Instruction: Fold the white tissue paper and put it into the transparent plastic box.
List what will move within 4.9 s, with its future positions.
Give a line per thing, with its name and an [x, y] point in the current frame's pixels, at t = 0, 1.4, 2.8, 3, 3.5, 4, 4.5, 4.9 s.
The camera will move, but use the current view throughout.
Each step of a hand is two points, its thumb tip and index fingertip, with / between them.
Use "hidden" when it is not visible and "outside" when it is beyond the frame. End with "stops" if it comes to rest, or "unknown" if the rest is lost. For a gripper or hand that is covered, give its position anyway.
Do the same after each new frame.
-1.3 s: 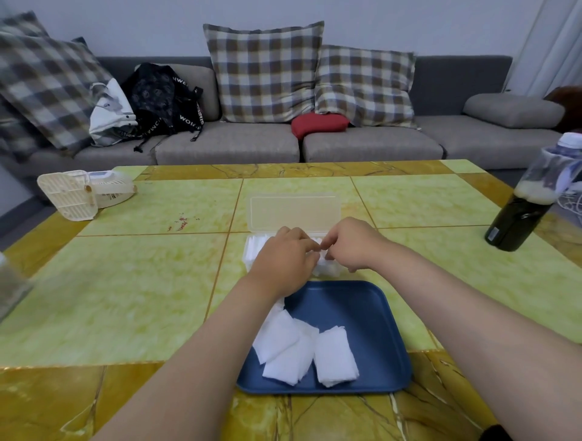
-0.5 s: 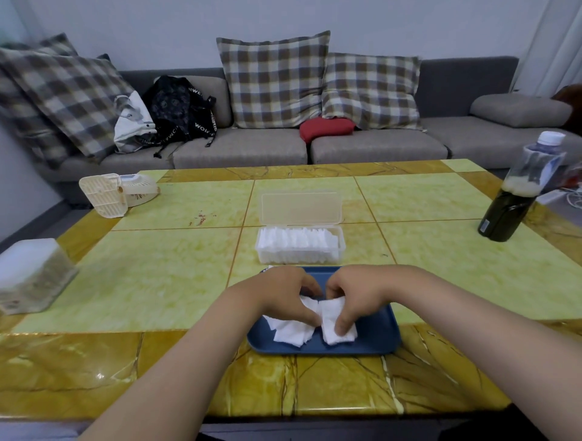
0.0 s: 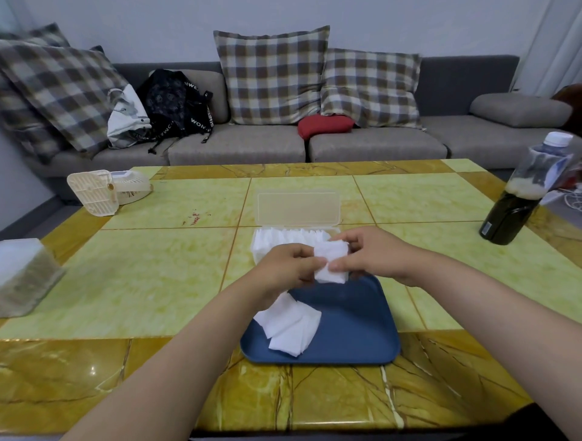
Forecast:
white folded tissue stack: [331, 261] [328, 231] [330, 247] hidden hidden hidden hidden hidden
white folded tissue: hidden hidden hidden hidden [276, 282] [287, 271] [283, 251] [272, 252]
left hand: [326, 262]/[323, 264] [313, 233]/[312, 246] [326, 254]/[328, 233] [312, 248]/[315, 226] [266, 280]/[276, 267] [286, 278]/[295, 269] [278, 243]/[280, 251] [269, 244]/[272, 249]
right hand: [329, 269]/[326, 249] [336, 230]/[341, 236] [341, 242]/[329, 250] [345, 230]/[334, 236] [293, 276]/[282, 271] [294, 276]/[309, 283] [292, 252]/[310, 266] [296, 321]/[278, 299]

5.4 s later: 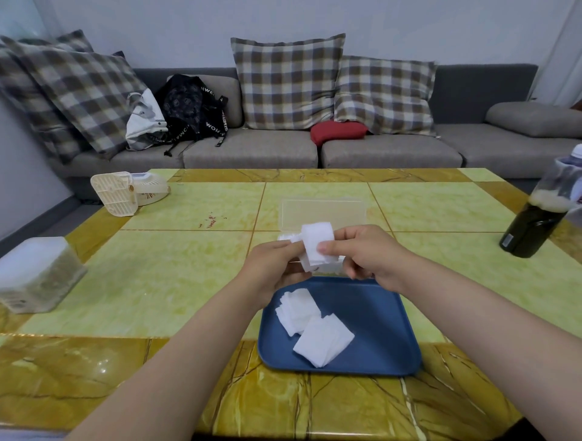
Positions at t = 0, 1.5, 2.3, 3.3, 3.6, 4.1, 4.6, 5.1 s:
white folded tissue: [296, 247] [368, 213] [354, 233] [345, 257] hidden hidden hidden hidden
white folded tissue: [318, 243] [369, 212] [355, 232] [345, 256] hidden hidden hidden hidden
left hand: [308, 244]/[312, 249] [349, 243]/[358, 237] [345, 247]/[336, 249] [338, 256]/[341, 245] [349, 263]/[348, 239] [320, 259]/[304, 232] [332, 267]/[325, 234] [305, 253]/[309, 243]
right hand: [318, 250]/[321, 249] [369, 214]/[366, 218] [364, 232]/[362, 240] [357, 251]/[356, 256] [374, 240]/[369, 243] [368, 253]/[368, 266] [333, 261]/[333, 231] [338, 260]/[325, 257]

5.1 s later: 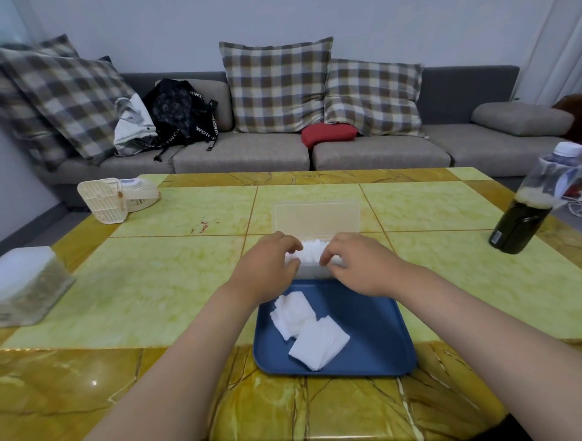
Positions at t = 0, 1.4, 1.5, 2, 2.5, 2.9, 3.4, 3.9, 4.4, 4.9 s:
white tissue bunch: [293, 314] [330, 283] [331, 283] [333, 271] [330, 253] [334, 246] [330, 261] [342, 233] [363, 219] [362, 223]
left hand: [298, 256]/[302, 246] [319, 292]/[322, 280] [311, 295]/[318, 282] [321, 264]/[324, 277] [306, 256]/[316, 261] [296, 256]/[304, 261] [314, 248]/[327, 256] [339, 232]/[333, 230] [361, 248]/[364, 243] [349, 243]/[347, 251]
right hand: [331, 262]/[318, 260] [333, 278]/[335, 283] [337, 280]/[338, 283] [335, 268]/[336, 272] [337, 249]/[335, 248] [344, 240]/[343, 243] [328, 259]/[336, 265] [342, 232]/[340, 232] [369, 222]/[364, 228] [371, 228]/[364, 233]

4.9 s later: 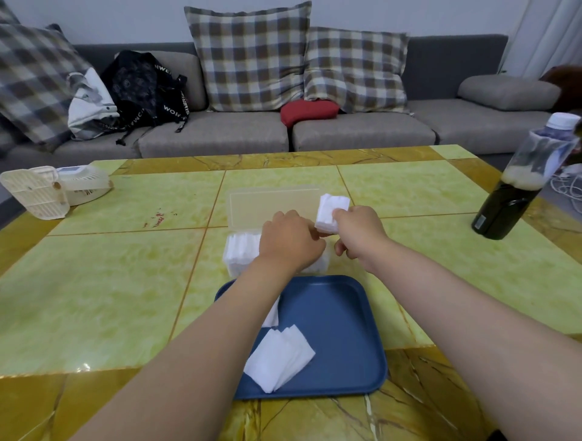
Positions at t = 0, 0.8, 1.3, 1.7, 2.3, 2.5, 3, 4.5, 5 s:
white tissue bunch: [332, 213] [298, 225] [291, 249] [292, 253] hidden hidden hidden hidden hidden
white folded tissue stack: [279, 358] [279, 358] [279, 358] [279, 358] [279, 358] [279, 358] [279, 359] [289, 257] [290, 268]
left hand: [317, 236]/[315, 245] [280, 245]/[269, 235] [288, 246]/[282, 241] [283, 255]/[286, 238] [293, 271]/[290, 228] [293, 267]/[291, 224] [275, 328]/[274, 321] [260, 264]/[262, 265] [274, 259]/[289, 262]
right hand: [342, 218]/[335, 223] [306, 225]/[314, 236] [303, 244]/[304, 242] [313, 239]/[311, 241] [301, 265]/[299, 232] [302, 265]/[300, 231] [274, 356]/[303, 324] [311, 238]/[304, 238] [294, 255]/[298, 257]

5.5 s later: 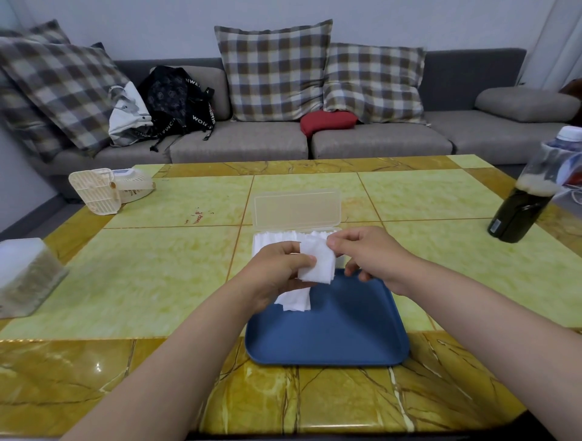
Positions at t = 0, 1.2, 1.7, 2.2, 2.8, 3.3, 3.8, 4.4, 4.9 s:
white folded tissue stack: [316, 260] [283, 259] [325, 275] [327, 270] [325, 266] [330, 271] [328, 256] [331, 261] [326, 229]
white crumpled tissue: [295, 299] [317, 302] [320, 257] [323, 257] [330, 238] [327, 259] [326, 243] [330, 255] [326, 229]
left hand: [313, 262]/[317, 256] [277, 252]/[282, 255] [317, 255]/[329, 263] [323, 281]/[330, 264] [316, 272]/[324, 257] [322, 278]/[331, 262] [323, 276]/[327, 253] [317, 262]/[333, 254] [320, 236]/[325, 233]
right hand: [330, 241]/[326, 246] [313, 298]/[313, 292] [324, 248]/[318, 246] [323, 239]/[320, 240] [344, 208]/[336, 211] [322, 240]/[317, 234] [328, 224]/[329, 219] [326, 245]/[324, 244] [326, 233]/[328, 238]

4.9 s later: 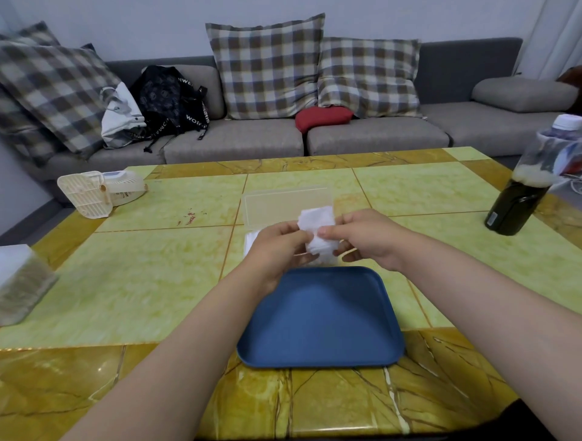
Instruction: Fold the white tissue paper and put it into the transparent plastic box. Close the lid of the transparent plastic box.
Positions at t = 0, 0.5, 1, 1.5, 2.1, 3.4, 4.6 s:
white folded tissue stack: [317, 227] [348, 204] [342, 206] [332, 206] [311, 227] hidden hidden
white crumpled tissue: [317, 227] [348, 204] [342, 206] [332, 206] [311, 227] hidden hidden
transparent plastic box with hinged lid: [288, 226] [288, 226] [288, 226] [288, 226] [288, 226] [288, 226] [299, 232]
left hand: [311, 235]/[316, 231] [333, 232]/[338, 226] [338, 229]/[326, 242] [320, 236]/[316, 234] [300, 238]/[293, 234] [312, 254]/[316, 223] [245, 199]/[258, 201]
right hand: [318, 231]/[320, 236] [350, 208]/[349, 210] [351, 209]/[351, 209] [339, 205]/[339, 211] [319, 225]/[330, 232] [311, 252]/[310, 222] [346, 208]/[334, 202]

